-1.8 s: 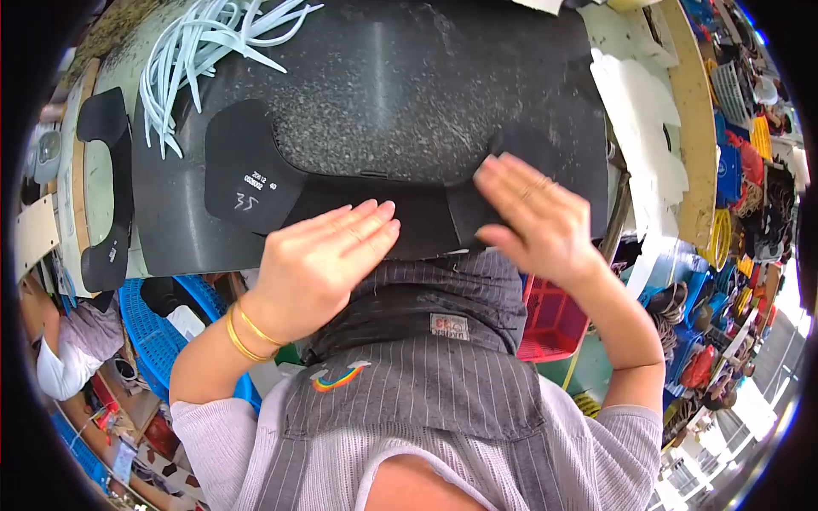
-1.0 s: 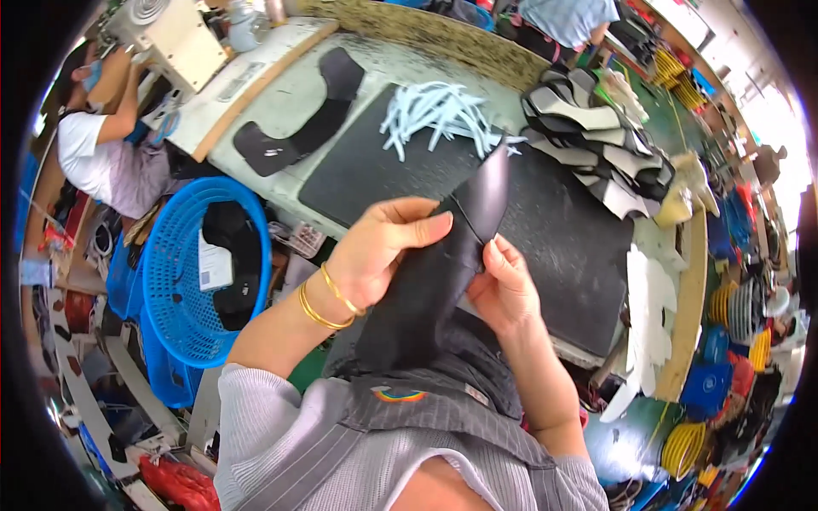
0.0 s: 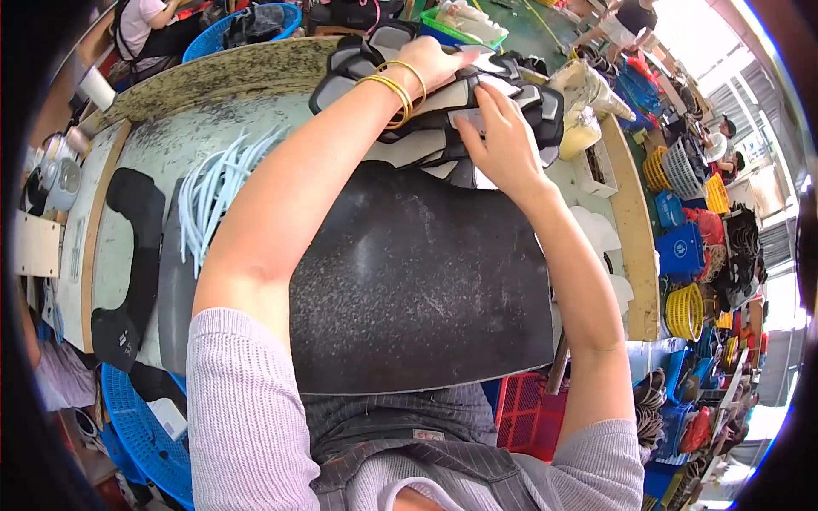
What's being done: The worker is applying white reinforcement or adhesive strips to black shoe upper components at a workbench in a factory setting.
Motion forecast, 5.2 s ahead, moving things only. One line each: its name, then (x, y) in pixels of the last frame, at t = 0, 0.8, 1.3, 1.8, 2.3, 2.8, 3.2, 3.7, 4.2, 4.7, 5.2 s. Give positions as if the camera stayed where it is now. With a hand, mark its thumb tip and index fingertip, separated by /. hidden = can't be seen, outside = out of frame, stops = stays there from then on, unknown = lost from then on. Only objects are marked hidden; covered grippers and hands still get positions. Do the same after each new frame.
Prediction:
black shoe upper: (454, 96) (356, 335) (356, 335) (356, 335) (356, 335) (379, 333) (377, 364) (377, 364) (377, 364) (383, 363) (383, 349)
white reinforcement piece: hidden (585, 260) (565, 253) (572, 244) (576, 257) (592, 283) (369, 331) (383, 344) (383, 349) (383, 338) (382, 326)
left hand: (485, 65)/(447, 63) (452, 354)/(469, 302) (573, 329)/(567, 301) (583, 330)/(578, 296) (584, 330)/(574, 298) (393, 381)/(407, 348) (293, 337)/(322, 312) (343, 353)/(335, 328) (340, 361)/(345, 340) (362, 368)/(379, 325) (352, 350)/(373, 328)
right hand: (468, 120)/(486, 97) (614, 260)/(613, 258) (580, 262)/(591, 266) (581, 249)/(591, 254) (602, 261)/(604, 255) (613, 301)/(608, 285) (421, 326)/(413, 304) (417, 340)/(410, 318) (412, 346)/(406, 329) (401, 375)/(397, 343) (407, 347)/(400, 328)

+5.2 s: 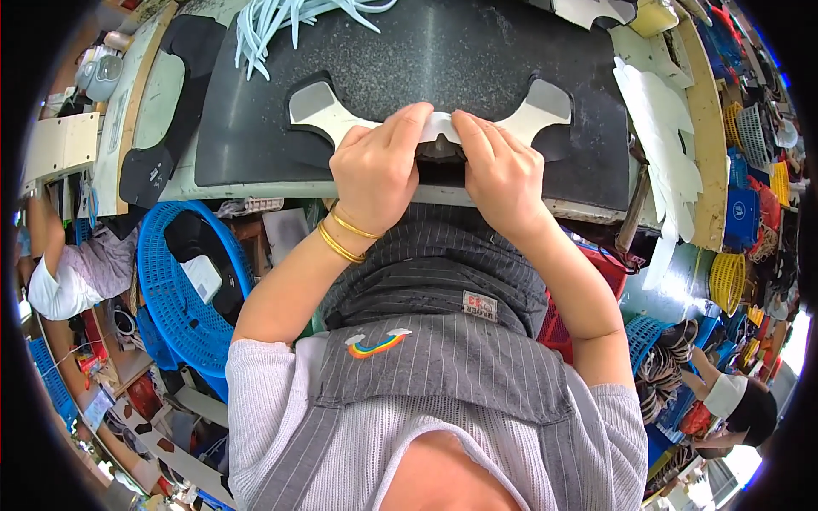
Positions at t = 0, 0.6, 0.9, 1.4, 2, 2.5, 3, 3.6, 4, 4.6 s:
black shoe upper: (437, 141) (438, 166) (438, 164) (441, 156) (454, 183) (448, 186) (456, 187) (454, 188) (448, 188) (466, 187)
white reinforcement piece: (438, 126) (440, 168) (450, 163) (448, 156) (455, 189) (447, 189) (451, 193) (451, 194) (448, 192) (456, 192)
light blue foam strip: hidden hidden hidden outside (455, 205) (442, 207) (462, 163) (458, 162) (450, 160) (458, 157)
left hand: (401, 145)/(428, 112) (401, 191)/(421, 165) (418, 198)/(432, 168) (427, 207)/(440, 180) (397, 204)/(388, 174) (394, 202)/(378, 165) (414, 233)/(401, 166) (427, 250)/(400, 172) (459, 236)/(443, 179) (507, 239)/(486, 167)
right hand: (465, 147)/(460, 116) (486, 192)/(460, 160) (403, 41)/(415, 34) outside (405, 177)/(412, 167) (402, 175)/(408, 164) (474, 174)/(474, 162) (473, 173)/(474, 160) (472, 164)/(471, 151) (508, 165)/(509, 152)

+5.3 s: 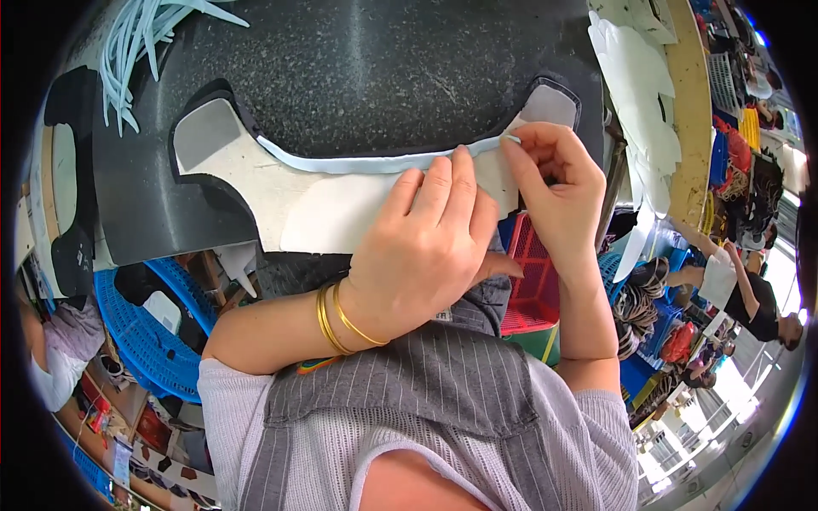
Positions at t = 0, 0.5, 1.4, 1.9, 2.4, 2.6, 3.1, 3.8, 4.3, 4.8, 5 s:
black shoe upper: (403, 202) (384, 204) (369, 155) (379, 192) (344, 203) (352, 202) (347, 208) (366, 211) (344, 198) (341, 201) (350, 205)
white reinforcement piece: (383, 211) (371, 211) (393, 151) (389, 227) (345, 223) (363, 241) hidden hidden hidden hidden hidden
light blue foam strip: (394, 164) (380, 162) (381, 134) hidden hidden hidden hidden hidden hidden hidden hidden
left hand: (501, 263)/(465, 175) (483, 243)/(476, 151) (393, 193)/(393, 181) (311, 271)/(337, 251) (309, 159)/(318, 134) (308, 188)/(305, 177) (301, 203)/(312, 173) (348, 239)/(368, 194) (429, 227)/(420, 200) (454, 177)/(454, 152) (449, 206)/(465, 165)
right hand: (501, 147)/(510, 135) (496, 123)/(524, 120) (472, 92)/(500, 93) (366, 72)/(328, 87) (392, 187)/(381, 173) (396, 210)/(376, 176) (395, 207)/(377, 185) (454, 264)/(441, 227) (459, 222)/(455, 175) (459, 214)/(469, 154) (517, 163)/(501, 149)

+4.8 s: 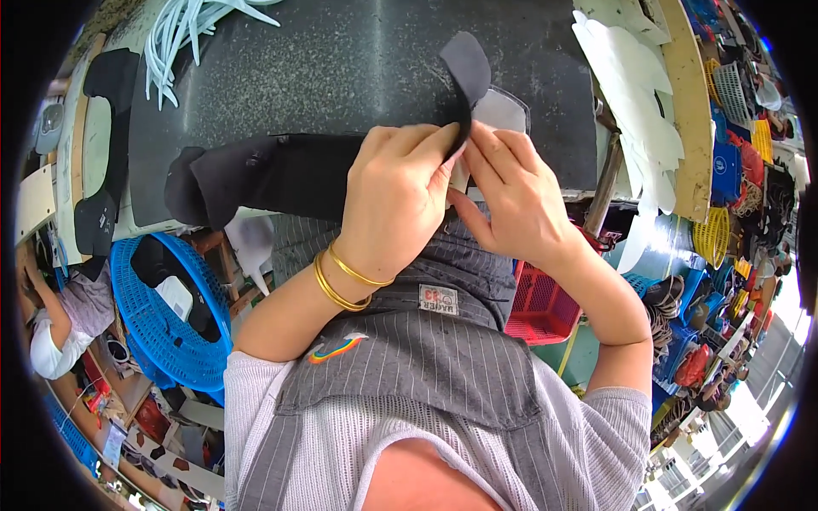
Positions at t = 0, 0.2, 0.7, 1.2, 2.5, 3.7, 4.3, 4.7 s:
black shoe upper: (351, 176) (359, 179) (370, 188) (373, 188) (359, 176) (354, 157) (369, 164) (363, 172)
left hand: (451, 156)/(451, 134) (448, 186)/(461, 146) (459, 186)/(473, 146) (460, 187)/(478, 147) (345, 229)/(362, 201) (290, 196)/(280, 169) (237, 160)/(244, 153) (254, 124)/(249, 135)
right hand: (458, 195)/(466, 139) (506, 141)/(494, 133) (486, 122)/(495, 105) (480, 106)/(493, 96) (422, 223)/(423, 152) (336, 203)/(330, 186) (319, 214)/(278, 157) (302, 216)/(271, 157)

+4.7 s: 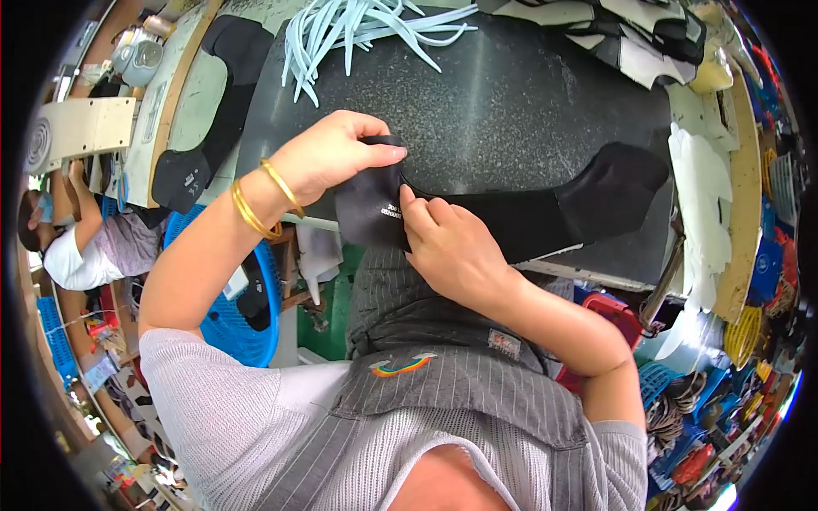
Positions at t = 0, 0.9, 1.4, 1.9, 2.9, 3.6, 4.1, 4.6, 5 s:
black shoe upper: (486, 227) (477, 222) (487, 226) (477, 224) (468, 225) (496, 226) (477, 180) (312, 205) (226, 112)
left hand: (402, 154)/(387, 159) (396, 178)/(392, 170) (394, 166)/(395, 146) (379, 181)/(361, 153) (411, 252)/(394, 161) (479, 264)/(502, 235) (444, 158)/(461, 134) (280, 171)/(291, 161) (237, 133)/(234, 128)
right hand: (416, 248)/(407, 188) (411, 236)/(405, 194) (421, 252)/(405, 189) (429, 240)/(407, 188) (422, 250)/(398, 214) (546, 273)/(537, 220) (610, 220)/(614, 163) (448, 153)/(420, 146) (559, 120)/(548, 123)

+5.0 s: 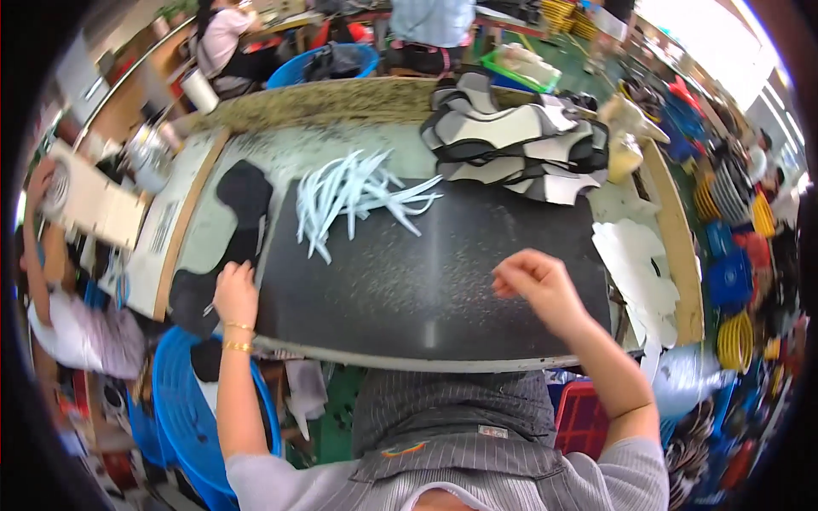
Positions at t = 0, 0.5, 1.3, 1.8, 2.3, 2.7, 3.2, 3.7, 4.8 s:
black shoe upper: hidden (516, 135) (458, 318) (481, 320) (481, 320) (481, 320) (481, 320) (481, 320) (473, 343)
white reinforcement piece: hidden hidden hidden (620, 284) (617, 294) (739, 305) (539, 336) (462, 331) (478, 342)
left hand: (247, 272)/(244, 267) (509, 158)/(507, 125) (450, 312)/(434, 297) (603, 294)/(616, 278) (596, 303)/(596, 291) (625, 312)/(620, 281) (496, 360)/(506, 322) (425, 329)/(423, 306) (456, 372)/(479, 331)
right hand: (506, 264)/(499, 268) (530, 154)/(531, 115) (529, 354)/(536, 316) (628, 301)/(633, 294) (622, 301)/(624, 305) (734, 322)/(736, 315) (577, 353)/(587, 333) (496, 328)/(499, 311) (496, 343)/(491, 321)

